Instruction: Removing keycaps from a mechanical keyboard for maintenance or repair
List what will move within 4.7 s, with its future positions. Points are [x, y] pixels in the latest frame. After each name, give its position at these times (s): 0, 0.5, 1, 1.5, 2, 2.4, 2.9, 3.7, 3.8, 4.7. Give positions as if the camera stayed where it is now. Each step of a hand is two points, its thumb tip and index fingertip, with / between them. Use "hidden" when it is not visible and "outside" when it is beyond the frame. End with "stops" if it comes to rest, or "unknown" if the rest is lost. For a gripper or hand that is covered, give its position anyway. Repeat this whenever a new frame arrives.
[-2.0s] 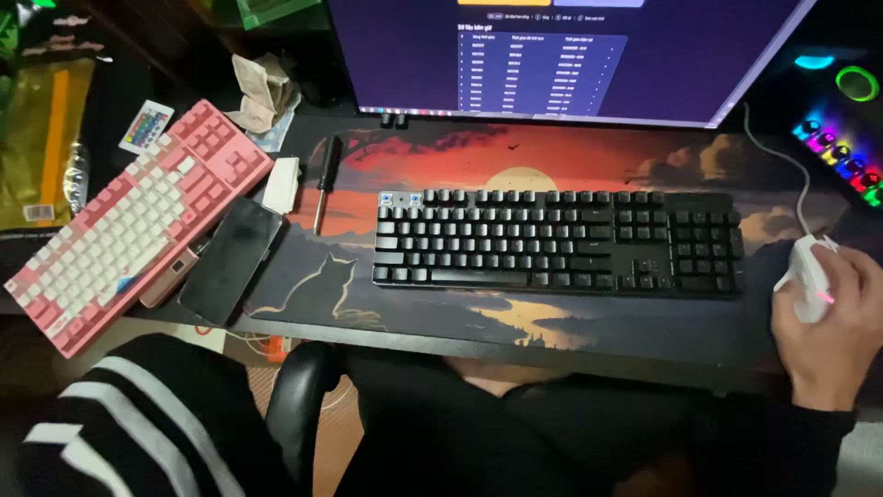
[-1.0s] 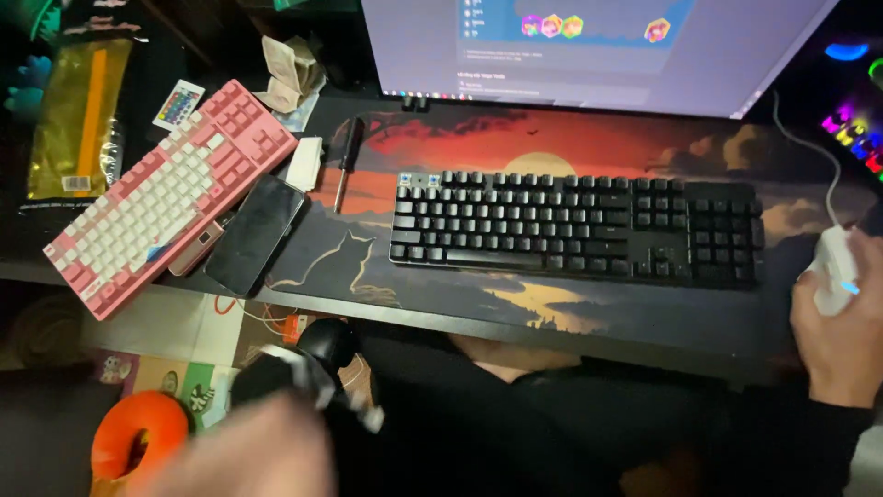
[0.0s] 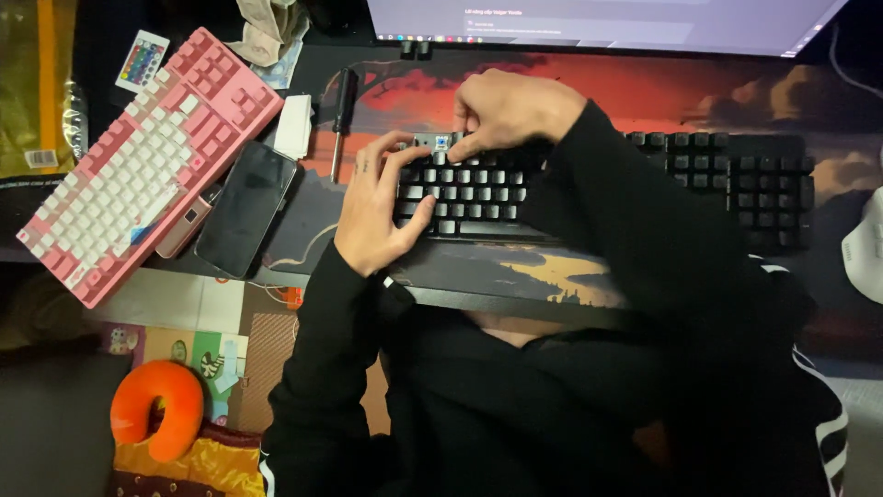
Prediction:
black keycap: [459, 138] [457, 136] [468, 62] [443, 47] [440, 45] [442, 45] stops
left hand: [432, 197]/[427, 151] [432, 195]/[428, 151] [396, 120]/[402, 106] [406, 65]/[409, 38] [415, 54]/[416, 41] [416, 53]/[416, 40] [423, 51]/[424, 39] [410, 57]/[415, 24] [405, 60]/[410, 22] [411, 60]/[416, 33]
right hand: [453, 164]/[468, 140] [449, 163]/[465, 142] [460, 72]/[467, 56] [441, 56]/[446, 40] [441, 56]/[446, 46] [441, 56]/[446, 48] [445, 53]/[445, 43] [459, 45]/[464, 43] [470, 71]/[479, 79] [465, 158]/[479, 126]

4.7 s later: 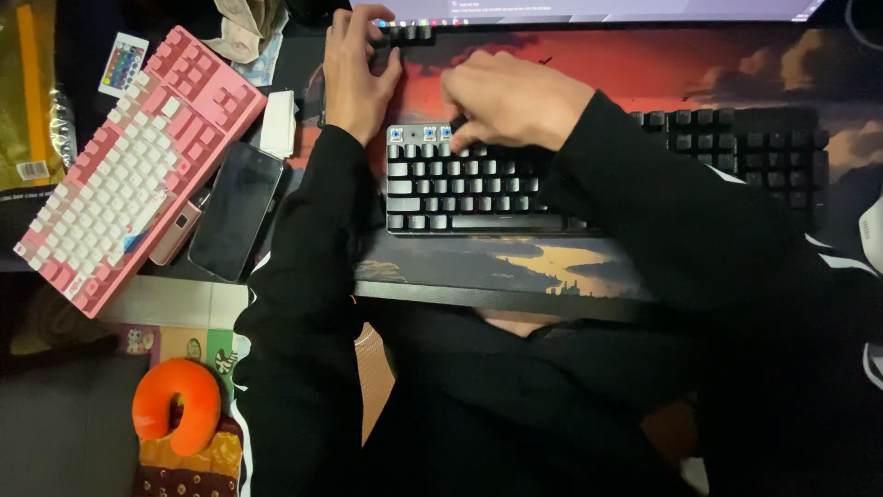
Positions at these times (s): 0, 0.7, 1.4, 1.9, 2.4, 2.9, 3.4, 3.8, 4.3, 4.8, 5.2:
black keycap: [459, 126] [460, 40] [438, 30] [445, 35] stops
black keycap: [480, 128] [480, 128] [480, 128] [480, 128] [480, 126] [476, 124] [479, 40] [457, 32] stops
left hand: [390, 51]/[392, 23] [400, 52]/[402, 25] [400, 61]/[410, 25] [395, 54]/[407, 25] [391, 53]/[419, 28] [397, 58]/[439, 25] [393, 62]/[438, 23] [394, 58]/[420, 20] stops
right hand: [453, 151]/[465, 117] [456, 48]/[462, 39] [442, 45]/[446, 30] [462, 80]/[465, 75] [480, 157]/[485, 121] [476, 152]/[482, 118] [473, 53]/[475, 31] [458, 42]/[467, 21] [467, 38]/[463, 24] [465, 40]/[463, 21] [473, 40]/[463, 33]

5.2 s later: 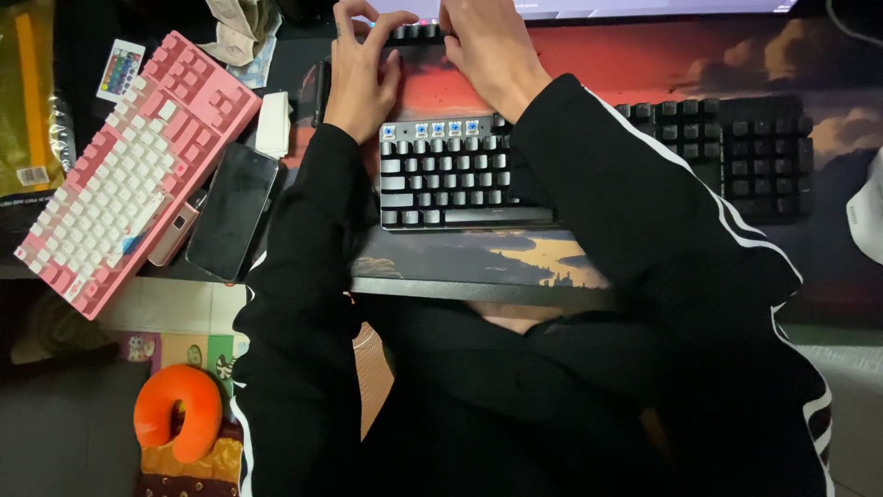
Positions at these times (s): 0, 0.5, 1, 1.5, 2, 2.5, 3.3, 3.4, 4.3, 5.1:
black keycap: [498, 121] [498, 121] [498, 121] [498, 121] [498, 121] [498, 121] [499, 120] [498, 119] [466, 31] [461, 28]
left hand: [384, 57]/[411, 21] [384, 57]/[410, 21] [386, 58]/[411, 23] [388, 56]/[414, 25] [386, 58]/[414, 24] [384, 55]/[407, 16] [364, 77]/[423, 51] [363, 82]/[424, 50] [361, 78]/[422, 42] [366, 79]/[434, 36]
right hand: [462, 36]/[451, 29] [463, 35]/[454, 25] [466, 39]/[453, 24] [458, 36]/[452, 29] [460, 39]/[450, 24] [462, 37]/[455, 20] [499, 149]/[510, 120] [497, 146]/[508, 115] [466, 42]/[474, 26] [464, 37]/[468, 34]

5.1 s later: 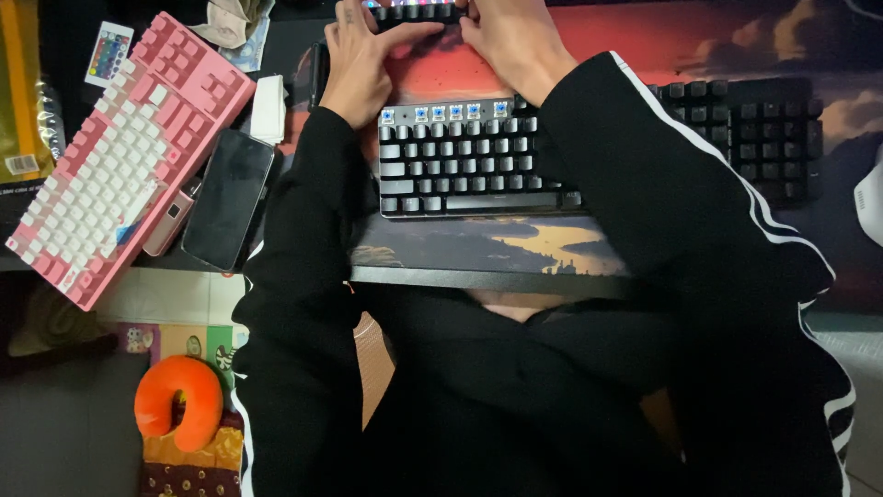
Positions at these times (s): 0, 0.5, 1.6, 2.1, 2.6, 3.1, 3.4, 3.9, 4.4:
black keycap: [520, 102] [520, 102] [519, 100] [516, 102] [493, 25] [484, 10] stops
left hand: [364, 62]/[435, 16] [355, 60]/[422, 17] [347, 49]/outside [345, 42]/[386, 2] [351, 61]/[397, 25] [358, 54]/[406, 29] [358, 53]/[405, 29] [357, 55]/[406, 31] [350, 52]/[383, 26]
right hand: [465, 18]/[469, 15] [475, 23]/[479, 12] [517, 127]/[526, 99] [514, 128]/[525, 102] [491, 42]/[495, 26] [489, 21]/[489, 3] [486, 17]/[501, 27] [485, 18]/[488, 15] [542, 100]/[548, 84]

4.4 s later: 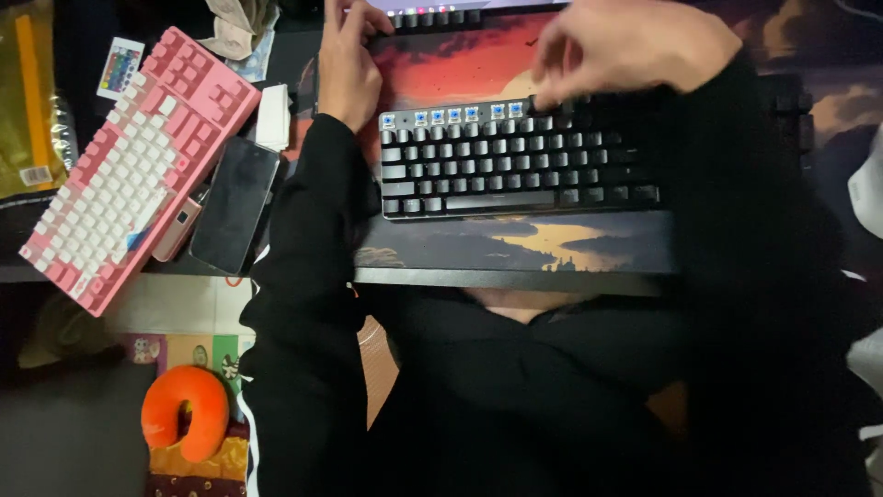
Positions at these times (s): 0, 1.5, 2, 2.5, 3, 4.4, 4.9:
black keycap: [534, 104] [528, 58] [496, 16] stops
black keycap: [553, 101] [553, 101] [553, 101] [553, 101] [553, 101] [542, 94] [524, 18]
left hand: [349, 60]/[380, 34] [335, 49]/[356, 21] [339, 46]/[359, 23] [341, 50]/[363, 25] [343, 57]/[364, 29] [514, 112]/[514, 82] [483, 73]/[481, 67]
right hand: [536, 102]/[542, 86] [521, 81]/[524, 62] [490, 28]/[500, 9] [493, 20]/[491, 6] [490, 20]/[491, 5] [544, 119]/[547, 93] [518, 36]/[528, 15]

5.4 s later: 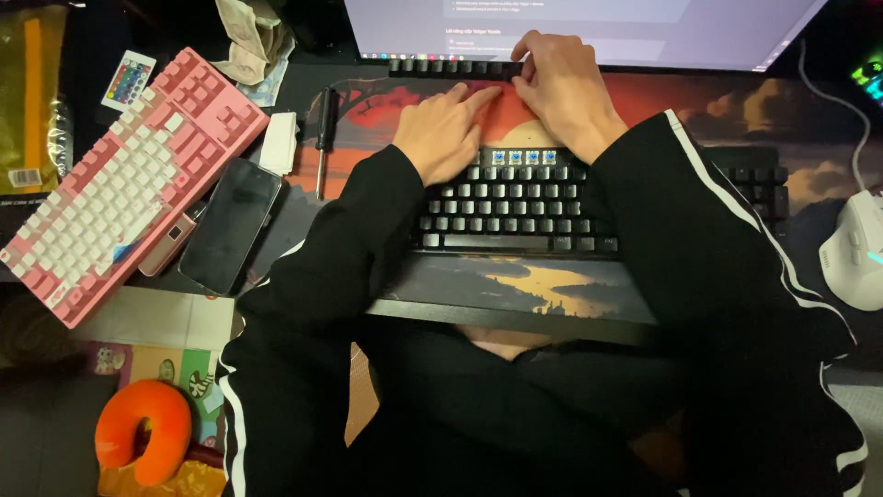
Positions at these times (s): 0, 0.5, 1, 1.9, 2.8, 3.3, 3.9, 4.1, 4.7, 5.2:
black keycap: [579, 155] [579, 155] [579, 155] [576, 149] [572, 100] [565, 101] [549, 85] [550, 86] [547, 74] [547, 69]
left hand: [476, 122]/[494, 85] [475, 123]/[497, 79] [475, 126]/[497, 83] [474, 130]/[491, 97] [475, 130]/[490, 96] [476, 130]/[490, 97] [475, 129]/[488, 98] [476, 129]/[486, 97] [475, 129]/[481, 102] [477, 125]/[476, 101]
right hand: [516, 78]/[514, 63] [517, 79]/[514, 67] [533, 84]/[532, 76] [568, 174]/[580, 149] [567, 113]/[565, 99] [568, 113]/[568, 90] [555, 92]/[552, 77] [555, 97]/[551, 76] [553, 86]/[548, 68] [552, 77]/[547, 63]

